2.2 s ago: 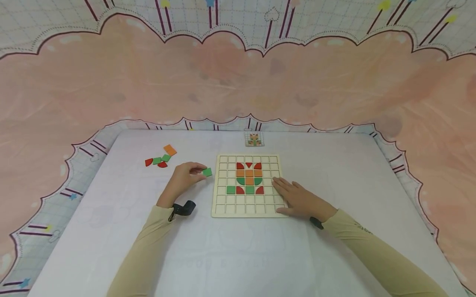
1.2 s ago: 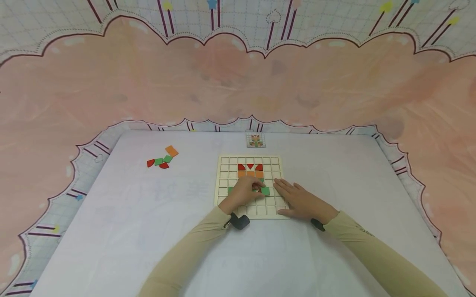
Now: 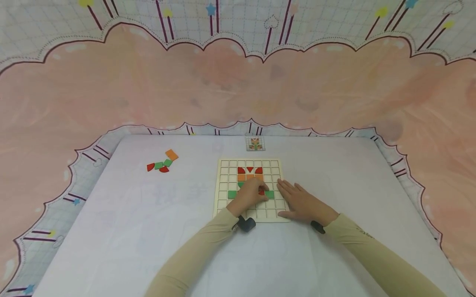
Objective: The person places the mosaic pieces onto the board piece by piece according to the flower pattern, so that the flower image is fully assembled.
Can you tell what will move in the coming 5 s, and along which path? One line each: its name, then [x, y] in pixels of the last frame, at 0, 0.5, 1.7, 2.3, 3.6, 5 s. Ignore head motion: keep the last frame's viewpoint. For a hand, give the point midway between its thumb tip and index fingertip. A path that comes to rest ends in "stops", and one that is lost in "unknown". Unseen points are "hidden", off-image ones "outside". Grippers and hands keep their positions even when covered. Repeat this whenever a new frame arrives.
green square tile: [159, 165] [159, 165] [159, 165] [159, 165] [157, 166] [213, 180]
left hand: [264, 195] [264, 194] [187, 160] [156, 162] [152, 168] [208, 181]

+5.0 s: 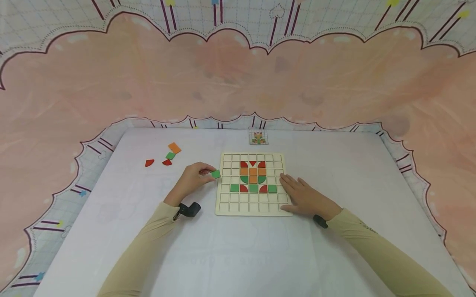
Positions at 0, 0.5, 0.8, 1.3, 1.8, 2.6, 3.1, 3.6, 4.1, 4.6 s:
green square tile: [216, 174] [243, 189] [251, 195] [253, 197] stops
left hand: [211, 175] [239, 191] [246, 196] [249, 199] [249, 199] [238, 187] [182, 152] [171, 152] [175, 155] [178, 156]

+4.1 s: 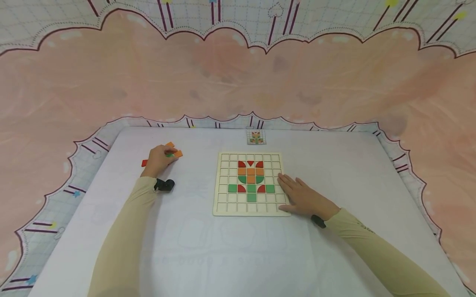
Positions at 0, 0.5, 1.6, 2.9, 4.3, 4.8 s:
orange square tile: [178, 154] [180, 155] [229, 184] [241, 198] stops
left hand: [172, 154] [174, 155] [224, 185] [237, 199] [166, 145] [166, 147]

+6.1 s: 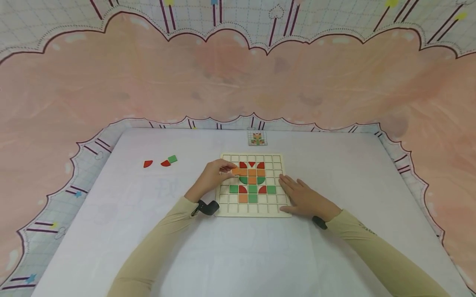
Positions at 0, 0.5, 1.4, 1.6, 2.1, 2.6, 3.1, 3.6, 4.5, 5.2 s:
orange square tile: [236, 172] [257, 192] [262, 198] stops
red quarter-circle tile: [166, 163] [166, 163] [166, 163] [166, 163] [166, 163] [165, 163] [164, 163] [164, 165] [165, 168] [174, 168]
left hand: [231, 172] [253, 193] [256, 199] [257, 199] [223, 168] [166, 156] [163, 163] [163, 166] [161, 169] [169, 170]

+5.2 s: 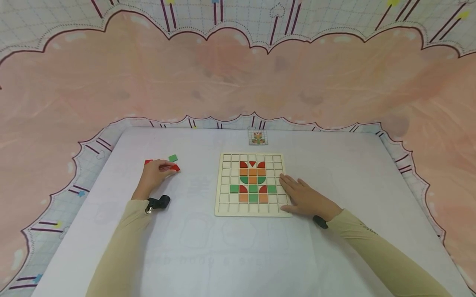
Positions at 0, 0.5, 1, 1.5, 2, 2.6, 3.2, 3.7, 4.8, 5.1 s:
red quarter-circle tile: [175, 167] [219, 186] [233, 196] stops
red quarter-circle tile: [147, 162] [147, 162] [147, 162] [147, 162] [147, 162] [148, 162] [152, 164] [155, 166] [234, 174] [251, 181]
left hand: [170, 169] [214, 187] [231, 197] [231, 197] [204, 172] [147, 163] [147, 166] [151, 168] [228, 176] [245, 183]

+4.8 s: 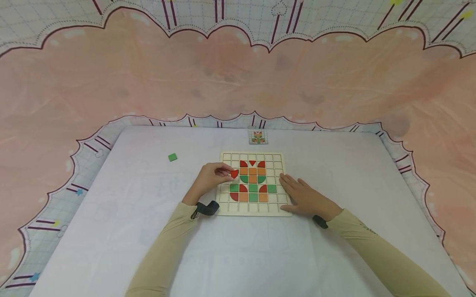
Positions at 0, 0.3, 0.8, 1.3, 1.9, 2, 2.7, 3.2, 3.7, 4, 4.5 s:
red quarter-circle tile: [234, 173] [251, 181] [269, 191] [271, 196] stops
left hand: [228, 175] [245, 182] [265, 193] [267, 198] [268, 198] [267, 198] [225, 164] [179, 151] [166, 155] stops

